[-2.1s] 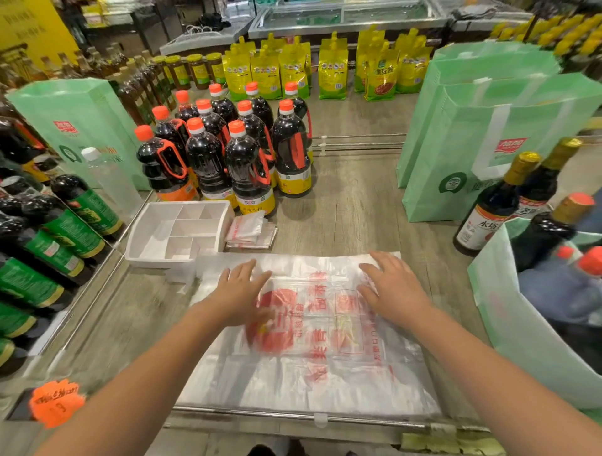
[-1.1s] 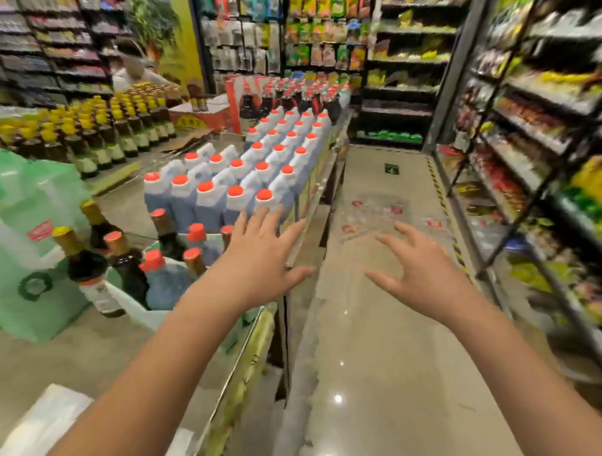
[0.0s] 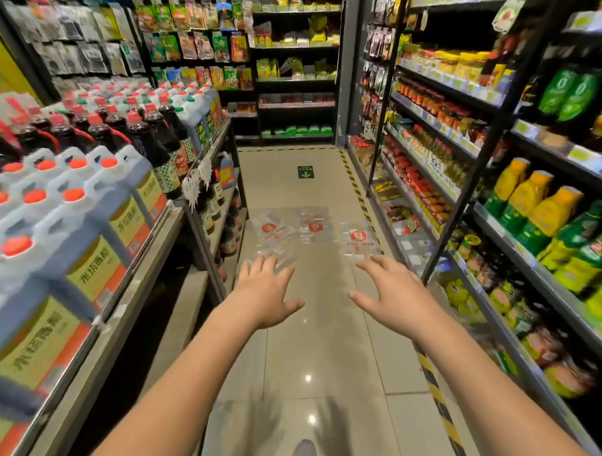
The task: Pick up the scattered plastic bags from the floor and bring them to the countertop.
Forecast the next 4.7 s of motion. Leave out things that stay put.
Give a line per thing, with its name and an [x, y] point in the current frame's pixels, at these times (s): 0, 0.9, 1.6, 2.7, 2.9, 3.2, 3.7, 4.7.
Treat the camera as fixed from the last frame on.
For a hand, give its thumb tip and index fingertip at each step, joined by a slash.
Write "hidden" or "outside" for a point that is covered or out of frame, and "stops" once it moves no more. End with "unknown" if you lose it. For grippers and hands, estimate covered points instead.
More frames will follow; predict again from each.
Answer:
translucent plastic bag with red logo: [274, 258] [274, 258] [274, 258] [274, 258] [274, 258] [269, 262] [271, 256] [260, 166]
translucent plastic bag with red logo: [271, 231] [271, 231] [271, 231] [271, 231] [271, 231] [272, 231] [272, 237] [302, 165]
left hand: [302, 292]/[290, 257] [276, 175]/[267, 168] [262, 172]/[253, 171] [260, 253]/[255, 249] [258, 254]/[252, 250] [255, 255]/[255, 252] [259, 249]/[261, 247] [256, 167]/[253, 168]
right hand: [346, 283]/[354, 253] [297, 163]/[299, 159] [277, 160]/[278, 159] [275, 235]/[273, 232] [277, 234]/[275, 230] [277, 229]/[278, 225] [280, 226]/[285, 223] [293, 144]/[293, 147]

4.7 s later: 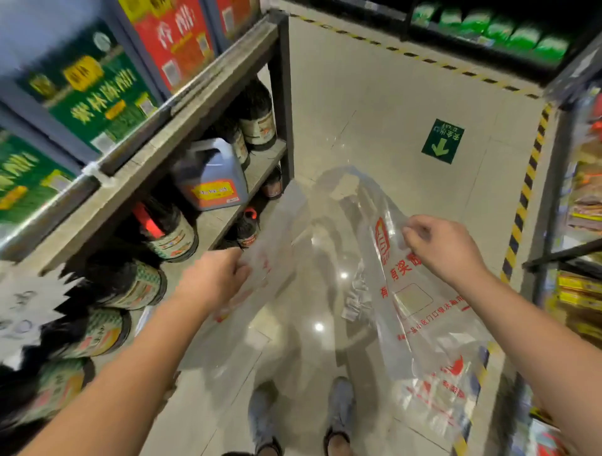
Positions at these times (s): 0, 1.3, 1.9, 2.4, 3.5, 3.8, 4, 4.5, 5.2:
translucent plastic bag with red logo: [254, 277] outside hidden hidden hidden hidden hidden hidden hidden
translucent plastic bag with red logo: [404, 273] [310, 354] outside hidden hidden hidden hidden hidden hidden
left hand: [246, 266]/[233, 273] outside unknown
right hand: [407, 230]/[401, 234] outside unknown

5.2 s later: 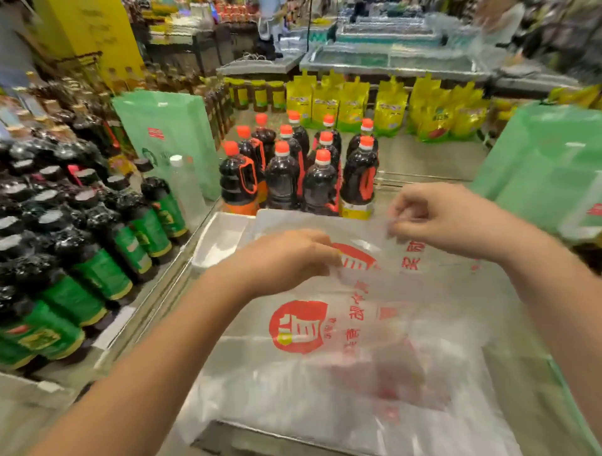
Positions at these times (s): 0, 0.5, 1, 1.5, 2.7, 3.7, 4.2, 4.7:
translucent plastic bag with red logo: [339, 334] [406, 321] [403, 316] [418, 320] [360, 361] [359, 368] [362, 364] [362, 364]
translucent plastic bag with red logo: [400, 268] [424, 312] [415, 308] [422, 315] [367, 359] [366, 366] [364, 362] hidden
left hand: [330, 271]/[337, 266] [382, 254]/[375, 246] [389, 239]/[379, 224] [345, 247]/[337, 233] [306, 291]/[308, 282] [326, 323]/[328, 297] [335, 310]/[335, 282] [572, 316]/[594, 252]
right hand: [395, 231]/[393, 228] [429, 241]/[429, 243] [459, 283]/[451, 254] [483, 247]/[494, 261] [420, 306]/[407, 293] [404, 324]/[411, 303] [407, 318]/[418, 296] outside

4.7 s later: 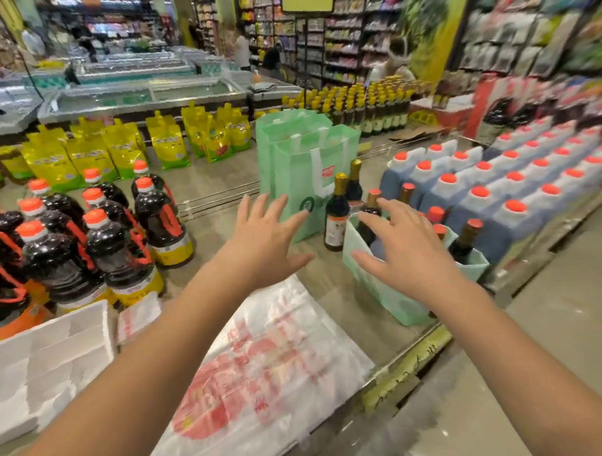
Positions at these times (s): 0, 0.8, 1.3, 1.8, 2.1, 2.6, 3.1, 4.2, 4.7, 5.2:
left hand: [326, 250]/[320, 204] outside outside outside outside outside outside outside outside outside
right hand: [364, 254]/[369, 215] outside outside outside outside outside outside outside outside outside

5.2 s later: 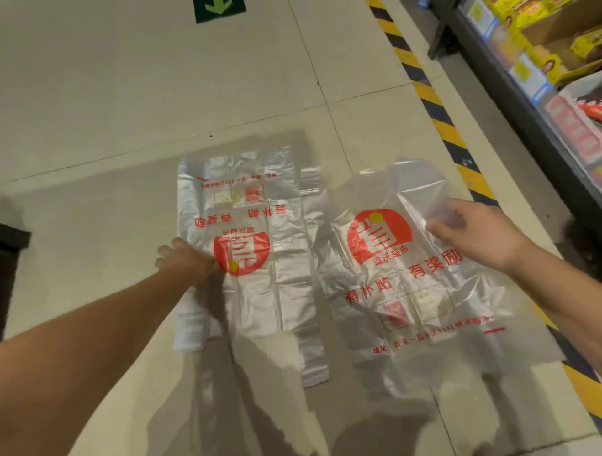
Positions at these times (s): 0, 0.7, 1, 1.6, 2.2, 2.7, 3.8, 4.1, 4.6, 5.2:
translucent plastic bag with red logo: [245, 240] [216, 213] outside hidden hidden hidden hidden hidden hidden hidden
translucent plastic bag with red logo: [395, 268] [427, 233] hidden hidden hidden hidden hidden hidden hidden hidden
left hand: [214, 257]/[176, 250] [163, 194]/[163, 195] unknown
right hand: [431, 223]/[428, 221] [442, 158]/[438, 160] unknown

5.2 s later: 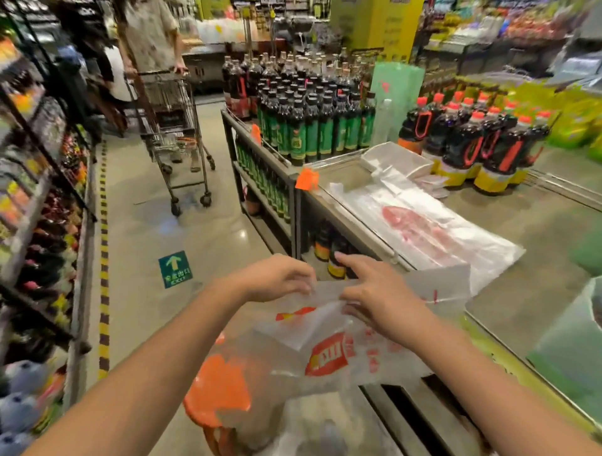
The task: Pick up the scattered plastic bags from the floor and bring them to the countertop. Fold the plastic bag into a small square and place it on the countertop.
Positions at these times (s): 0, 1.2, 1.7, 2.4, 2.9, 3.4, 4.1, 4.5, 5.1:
translucent plastic bag with red logo: [306, 312] [391, 177] [411, 192] [411, 227] hidden hidden hidden hidden hidden
translucent plastic bag with red logo: [357, 353] [393, 185] [412, 200] [413, 236] [411, 231] [412, 236] [411, 227] stops
left hand: [310, 282]/[313, 283] [382, 147]/[381, 151] [407, 152]/[418, 149] [408, 180]/[419, 182] [412, 200]/[428, 196] [411, 205]/[424, 201] [388, 204]/[400, 203] [387, 213]/[398, 210] [386, 216]/[398, 215]
right hand: [348, 305]/[354, 307] [409, 157]/[416, 152] [451, 173]/[469, 171] [475, 223]/[479, 224] [435, 215]/[455, 212] [443, 222]/[464, 227] [402, 220]/[418, 224] [396, 223]/[411, 225] [401, 229]/[416, 230]

